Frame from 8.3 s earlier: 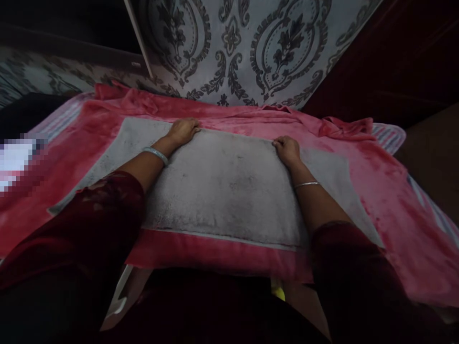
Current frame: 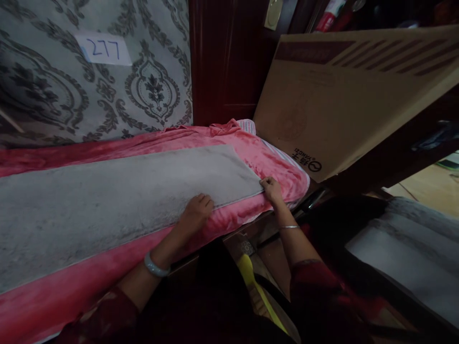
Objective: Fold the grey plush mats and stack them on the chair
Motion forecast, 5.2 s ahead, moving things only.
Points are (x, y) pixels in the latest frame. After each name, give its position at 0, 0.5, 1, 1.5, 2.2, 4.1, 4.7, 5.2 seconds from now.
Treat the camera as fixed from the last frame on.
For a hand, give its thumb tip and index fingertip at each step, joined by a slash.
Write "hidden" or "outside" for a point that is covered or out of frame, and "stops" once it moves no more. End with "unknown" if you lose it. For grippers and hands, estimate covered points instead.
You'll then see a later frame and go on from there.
grey plush mat: (140, 196) (139, 194) (133, 196) (133, 196) (138, 195) (175, 206) (171, 199) (159, 196)
left hand: (209, 207)/(211, 210) (210, 210)/(218, 204) (220, 222)/(224, 205) (202, 185)/(205, 173) (201, 188)/(205, 174) (8, 186)/(7, 191) (13, 186)/(10, 194) (117, 187)/(117, 175)
right hand: (260, 180)/(263, 183) (261, 182)/(260, 180) (224, 183)/(223, 171) (221, 176)/(220, 166) (227, 147)/(228, 149) unknown

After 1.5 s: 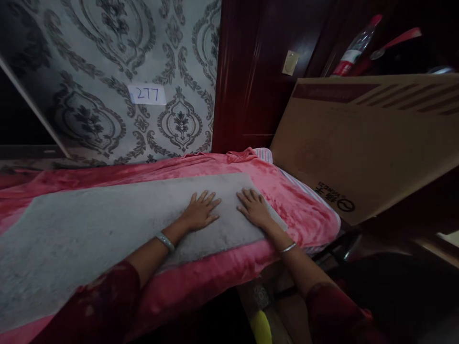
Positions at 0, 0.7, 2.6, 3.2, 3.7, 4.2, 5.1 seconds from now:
grey plush mat: (151, 222) (152, 221) (185, 233) (182, 227) (171, 224) stops
left hand: (217, 216)/(221, 202) (216, 219)/(220, 203) (46, 202)/(44, 207) (50, 202)/(45, 210) (135, 212)/(137, 198) (160, 224)/(164, 208) (82, 286)/(86, 261)
right hand: (238, 207)/(237, 195) (244, 174)/(245, 176) unknown

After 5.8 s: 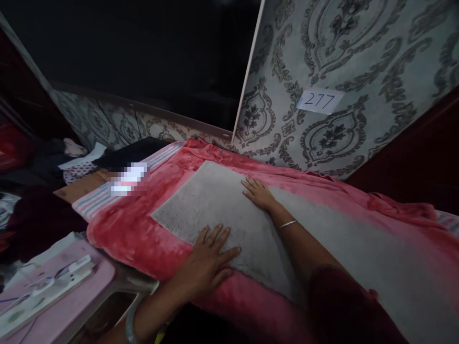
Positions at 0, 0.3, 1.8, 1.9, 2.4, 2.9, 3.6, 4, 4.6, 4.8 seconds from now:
left hand: (230, 271)/(241, 250) (223, 262)/(234, 244) (198, 230)/(194, 209) (198, 229)/(194, 208) (242, 228)/(245, 212) (281, 198)/(284, 190) (316, 225)/(325, 220) (318, 208)/(323, 204) (360, 245)/(371, 240) (358, 231)/(365, 228)
right hand: (243, 192)/(241, 182) (236, 191)/(235, 181) (212, 193)/(210, 181) (225, 210)/(220, 196) (264, 279)/(252, 246) (267, 279)/(253, 246) (295, 283)/(279, 250) (303, 285)/(286, 252) (339, 300)/(324, 262) (337, 300)/(323, 262)

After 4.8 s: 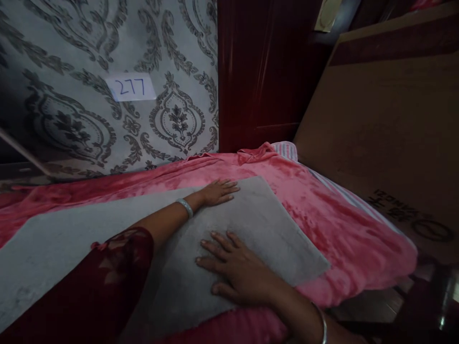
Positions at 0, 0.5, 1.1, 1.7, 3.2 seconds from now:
left hand: (233, 199)/(240, 191) (248, 192)/(251, 181) (260, 184)/(262, 177) (247, 220)/(252, 204) (78, 294)/(87, 261)
right hand: (210, 299)/(195, 264) (233, 265)/(225, 244) (255, 258)/(253, 229) (257, 253)/(254, 229) (231, 248)/(229, 225)

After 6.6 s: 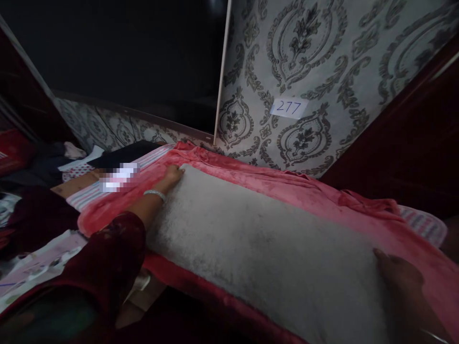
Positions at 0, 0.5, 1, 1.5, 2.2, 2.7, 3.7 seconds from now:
left hand: (183, 171)/(181, 173) (185, 171)/(181, 170) (214, 195)/(217, 185) (196, 175)/(198, 169) (186, 200)/(189, 188) (179, 194)/(180, 186) (186, 168)/(185, 171)
right hand: (381, 244)/(377, 247) (372, 241)/(383, 247) (271, 231)/(267, 216) (272, 232)/(268, 216) (274, 233)/(271, 216) (274, 232)/(272, 217) (265, 206)/(263, 200)

